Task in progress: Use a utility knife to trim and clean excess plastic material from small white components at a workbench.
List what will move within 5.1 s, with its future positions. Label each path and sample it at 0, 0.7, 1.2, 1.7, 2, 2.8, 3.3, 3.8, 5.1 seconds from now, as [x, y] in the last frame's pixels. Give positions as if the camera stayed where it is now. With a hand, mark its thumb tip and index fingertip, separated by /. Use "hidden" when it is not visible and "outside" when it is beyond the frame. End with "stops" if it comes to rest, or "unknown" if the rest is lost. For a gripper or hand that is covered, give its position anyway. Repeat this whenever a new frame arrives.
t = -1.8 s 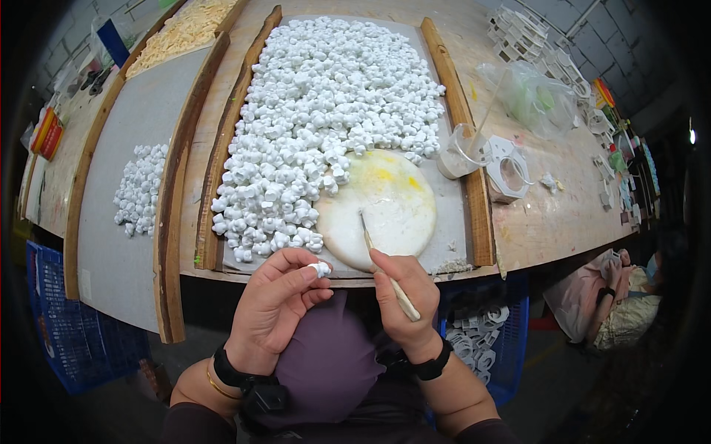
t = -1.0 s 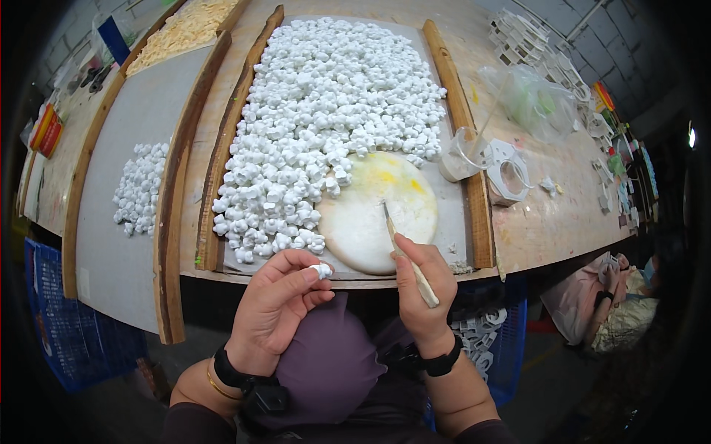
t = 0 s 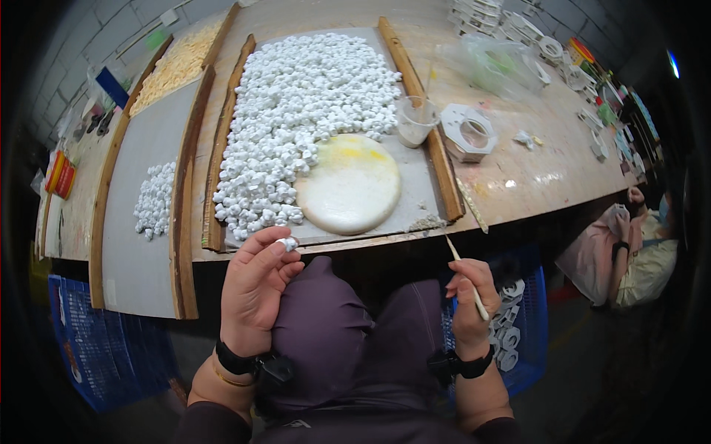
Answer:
small white plastic component: [289, 244] [294, 252] [291, 250] [292, 250] [293, 251] [293, 245] [147, 259] hidden hidden
craft knife with wide cream taped handle: [468, 280] [427, 262] [428, 272] [440, 264] [437, 261] [451, 275] [451, 288] [448, 286] [412, 281]
left hand: [278, 246]/[283, 231] [284, 254]/[284, 239] [280, 253]/[280, 236] [281, 254]/[282, 239] [284, 252]/[283, 238] [284, 247]/[285, 233] [146, 261]/[142, 251] [138, 254]/[138, 246] [219, 306]/[223, 301]
right hand: [461, 281]/[457, 266] [420, 273]/[421, 257] [420, 283]/[422, 269] [437, 264]/[436, 248] [447, 262]/[438, 248] [465, 281]/[459, 264] [460, 293]/[453, 278] [467, 297]/[449, 269] [398, 279]/[401, 260]

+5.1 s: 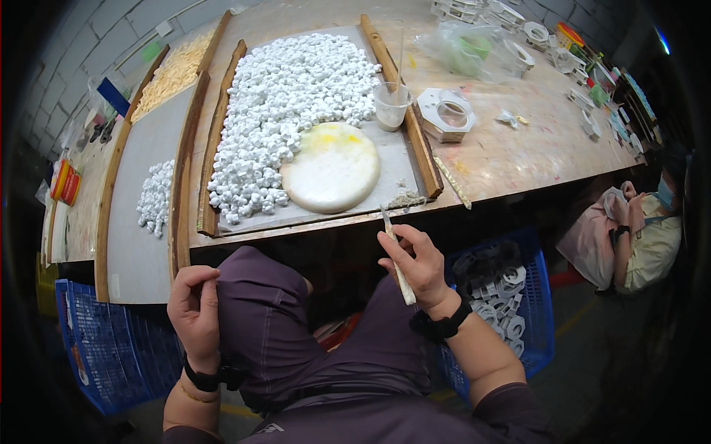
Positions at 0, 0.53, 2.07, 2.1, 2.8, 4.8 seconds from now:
craft knife with wide cream taped handle: [397, 258] [385, 249] [401, 278] [406, 276] [380, 291] [395, 262]
craft knife with slim yellowish taped handle: [451, 181] [451, 181] [451, 181] [451, 181] [451, 181] [413, 232]
left hand: [211, 280]/[214, 275] [209, 280]/[213, 275] [212, 283]/[215, 276] [214, 284]/[217, 276] [379, 280]/[388, 276] [397, 252]/[405, 249]
right hand: [383, 257]/[384, 236] [379, 253]/[374, 235] [391, 269]/[393, 265] [397, 269]/[399, 265] [379, 306]/[383, 275] [435, 254]/[420, 231]

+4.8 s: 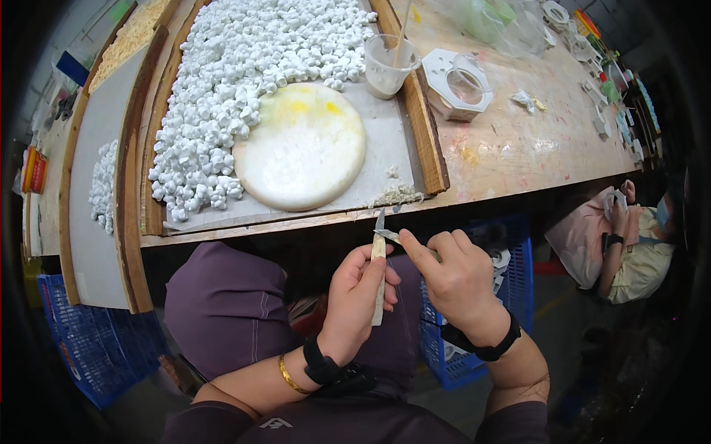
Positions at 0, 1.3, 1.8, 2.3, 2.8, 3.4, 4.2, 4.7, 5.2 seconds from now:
craft knife with slim yellowish taped handle: [404, 241] [401, 239] [401, 240] [403, 238] [401, 241] [401, 236] [404, 226] [401, 235] [402, 224]
right hand: [427, 263]/[412, 235] [433, 260]/[413, 234] [436, 259]/[413, 235] [436, 255]/[414, 232] [436, 256]/[412, 236] [435, 249]/[410, 230] [437, 237]/[413, 219] [438, 245]/[413, 227] [428, 231]/[412, 218]

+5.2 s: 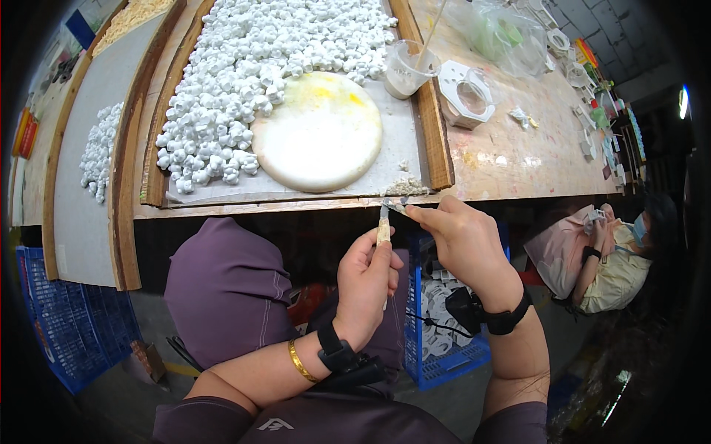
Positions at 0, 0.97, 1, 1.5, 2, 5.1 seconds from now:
right hand: [430, 223]/[416, 210] [427, 224]/[416, 214] [427, 224]/[416, 214] [426, 224]/[414, 215] [426, 214]/[414, 203] [418, 213]/[406, 204]

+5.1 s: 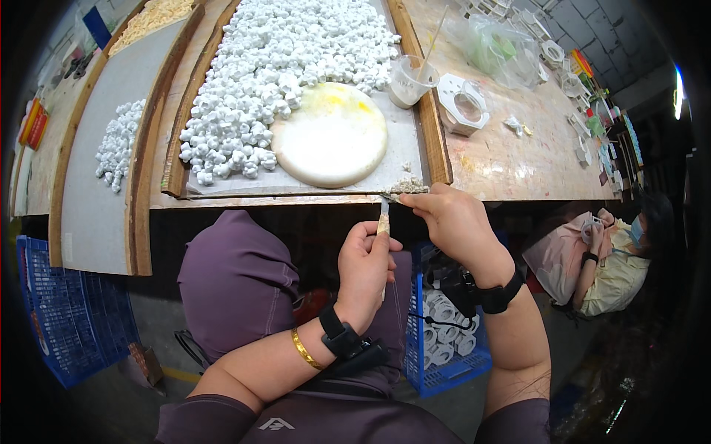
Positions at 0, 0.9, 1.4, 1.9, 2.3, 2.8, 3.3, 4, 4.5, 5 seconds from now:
craft knife with slim yellowish taped handle: [404, 202] [410, 218] [409, 217] [409, 218] [409, 217] [408, 214] [404, 203] [406, 227] stops
right hand: [419, 210]/[408, 202] [424, 227]/[414, 217] [423, 228]/[414, 215] [424, 226]/[413, 214] [423, 226]/[413, 215] [421, 220]/[412, 211] [419, 211]/[408, 200] [420, 238]/[408, 224] [420, 237]/[408, 223] [429, 237]/[411, 221]

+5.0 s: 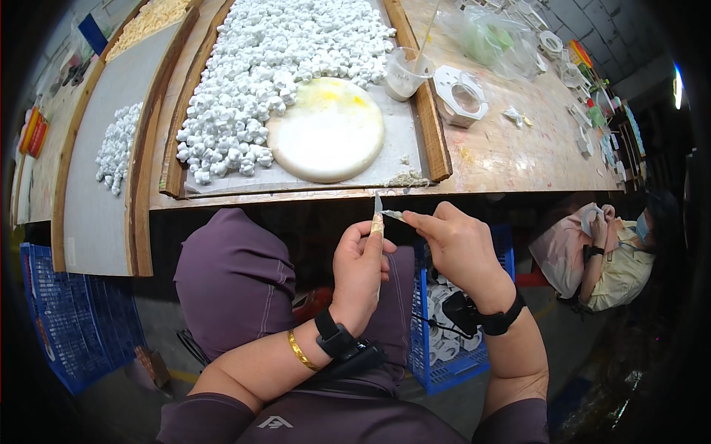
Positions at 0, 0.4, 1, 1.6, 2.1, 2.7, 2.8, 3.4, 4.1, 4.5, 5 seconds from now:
craft knife with wide cream taped handle: [377, 238] [377, 237] [377, 238] [369, 246] [368, 243] [370, 243] [370, 240] [409, 260] [427, 235] [416, 220] [414, 211]
craft knife with slim yellowish taped handle: [407, 219] [406, 218] [404, 211] [399, 203] [396, 223] [399, 255] [399, 254] [395, 274] [380, 248] [381, 244] [382, 241]
left hand: [379, 230]/[383, 227] [379, 231]/[381, 227] [379, 230]/[381, 227] [371, 242]/[373, 232] [384, 239]/[388, 233] [387, 245]/[387, 241] [387, 247]/[388, 241] [410, 285]/[408, 258] [388, 233]/[392, 232] [388, 226]/[392, 226] [388, 225]/[393, 223]
right hand: [430, 231]/[411, 216] [429, 230]/[412, 216] [421, 220]/[408, 209] [414, 217]/[403, 203] [391, 236]/[398, 219] [384, 267]/[398, 260] [380, 265]/[396, 260] [421, 259]/[418, 264] [431, 240]/[431, 224] [433, 234]/[423, 214] [433, 226]/[422, 204]

